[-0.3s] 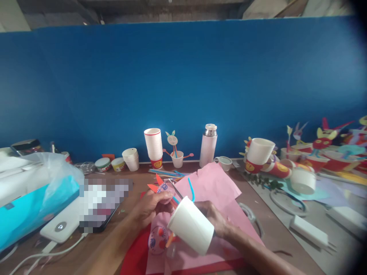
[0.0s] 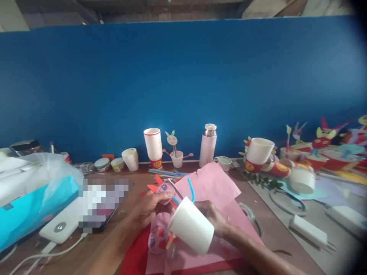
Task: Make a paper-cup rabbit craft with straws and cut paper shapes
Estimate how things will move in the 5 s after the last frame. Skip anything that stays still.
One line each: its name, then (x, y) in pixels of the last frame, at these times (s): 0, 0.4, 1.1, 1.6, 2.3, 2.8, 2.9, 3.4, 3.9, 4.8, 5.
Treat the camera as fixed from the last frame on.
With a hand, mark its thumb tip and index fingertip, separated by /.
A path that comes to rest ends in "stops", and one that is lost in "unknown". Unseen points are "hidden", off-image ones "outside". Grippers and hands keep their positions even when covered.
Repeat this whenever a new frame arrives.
white paper cup with straws and pink rabbit face: (190, 225) (192, 213) (186, 180) (194, 190) (185, 178) (173, 169) (172, 168) (179, 171) (190, 180) (202, 160) (192, 162)
black-handled scissors: (178, 193) (185, 185) (204, 191) (202, 213) (202, 192) (194, 194) (193, 195) (196, 199) (201, 205) stops
left hand: (173, 194)/(169, 199) (169, 189)/(170, 190) (162, 182)/(160, 181) (166, 184)/(163, 185) (162, 183)/(160, 181) (150, 175)/(149, 174) (149, 175)/(148, 174) (156, 179)/(155, 177) (165, 186)/(164, 185) (166, 183)/(174, 181) (171, 184)/(176, 183)
right hand: (193, 223)/(194, 222) (196, 214)/(192, 211) (199, 197)/(193, 197) (193, 208)/(196, 222) (193, 200)/(192, 193) (199, 202)/(198, 194) (201, 205)/(199, 197) (184, 201)/(181, 202) (171, 191)/(168, 185) (188, 180)/(189, 184) (186, 188)/(185, 190)

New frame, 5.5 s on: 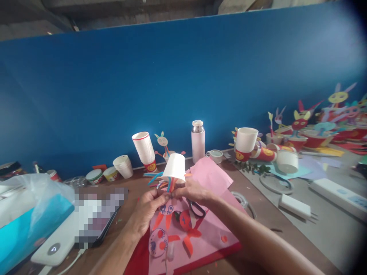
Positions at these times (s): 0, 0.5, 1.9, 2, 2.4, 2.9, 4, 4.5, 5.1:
white paper cup with straws and pink rabbit face: (174, 168) (157, 160) (125, 162) (128, 163) (135, 164) (138, 165) (140, 165) (142, 165) (143, 164)
black-handled scissors: (193, 205) (193, 205) (172, 187) (166, 195) (164, 198) (164, 197) (164, 196) (167, 195) (167, 194)
left hand: (170, 195)/(170, 195) (160, 187)/(162, 187) (140, 181)/(140, 181) (142, 182)/(143, 181) (149, 184)/(150, 182) (151, 185)/(152, 185) stops
right hand: (175, 196)/(174, 197) (177, 188)/(178, 189) (179, 192)/(174, 191) (174, 197)/(169, 199) (170, 198)/(168, 203) (169, 197)/(169, 202) (168, 198)/(168, 200) stops

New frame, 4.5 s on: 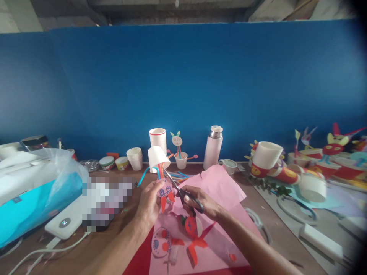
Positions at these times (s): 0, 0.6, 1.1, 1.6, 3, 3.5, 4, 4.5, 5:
white paper cup with straws and pink rabbit face: (158, 159) (160, 159) (160, 159) (162, 158) hidden (205, 241) (204, 228) (196, 230) (189, 230)
black-handled scissors: (183, 195) (183, 194) (184, 194) (185, 194) (223, 214) stops
right hand: (184, 198)/(181, 199) (185, 199)/(181, 199) (185, 198)/(180, 198) (187, 198)/(180, 199) (217, 184)/(212, 187) (184, 224)/(180, 204) (188, 203)/(187, 191) (186, 198)/(189, 188) (186, 195)/(188, 190)

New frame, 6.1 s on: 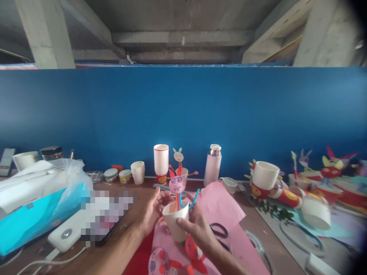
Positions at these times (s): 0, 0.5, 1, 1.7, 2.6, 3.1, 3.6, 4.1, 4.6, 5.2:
white paper cup with straws and pink rabbit face: (177, 221) (178, 223) (174, 223) (184, 209) (187, 207) stops
left hand: (162, 189)/(171, 194) (174, 199)/(178, 197) (175, 203)/(178, 200) (170, 195)/(178, 196) (175, 200)/(171, 203) (174, 201)/(171, 202) (174, 200)/(176, 201) (175, 199)/(177, 200) (179, 203)/(179, 198) (175, 203)/(171, 204)
right hand: (180, 219)/(188, 192) (178, 219)/(189, 192) (177, 223)/(185, 197) (188, 209)/(197, 189) (191, 210)/(201, 188) stops

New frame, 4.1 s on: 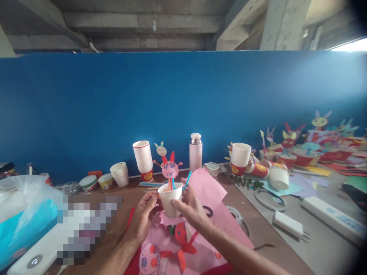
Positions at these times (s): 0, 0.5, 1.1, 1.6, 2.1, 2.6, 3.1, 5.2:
white paper cup with straws and pink rabbit face: (171, 200) (170, 201) (170, 201) (171, 196) (172, 198) (171, 202) (171, 202) (155, 232)
left hand: (157, 196)/(160, 196) (161, 199)/(162, 193) (158, 199)/(154, 201) (161, 200)/(156, 202) (158, 198)/(155, 200) (157, 196)/(160, 199) (159, 197)/(159, 200) (148, 191)/(154, 194)
right hand: (174, 201)/(182, 179) (172, 201)/(181, 180) (173, 202)/(182, 180) (175, 205)/(183, 179) (176, 205)/(183, 178) (175, 206)/(181, 181) (175, 206)/(179, 185) (159, 232)/(167, 199)

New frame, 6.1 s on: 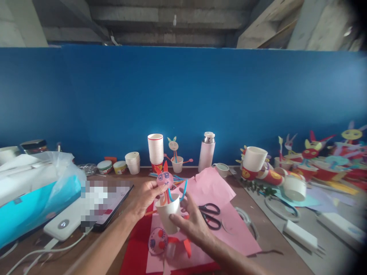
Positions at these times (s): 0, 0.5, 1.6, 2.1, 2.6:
white paper cup with straws and pink rabbit face: (169, 214) (167, 215) (179, 190) (179, 196) (176, 200)
left hand: (168, 186)/(170, 188) (166, 185)/(169, 188) (169, 188)/(173, 182) (173, 197)/(180, 184) (176, 205)/(182, 188)
right hand: (173, 215)/(180, 190) (175, 212)/(176, 190) (184, 190)/(193, 170) (188, 197)/(190, 172) (190, 199)/(187, 176)

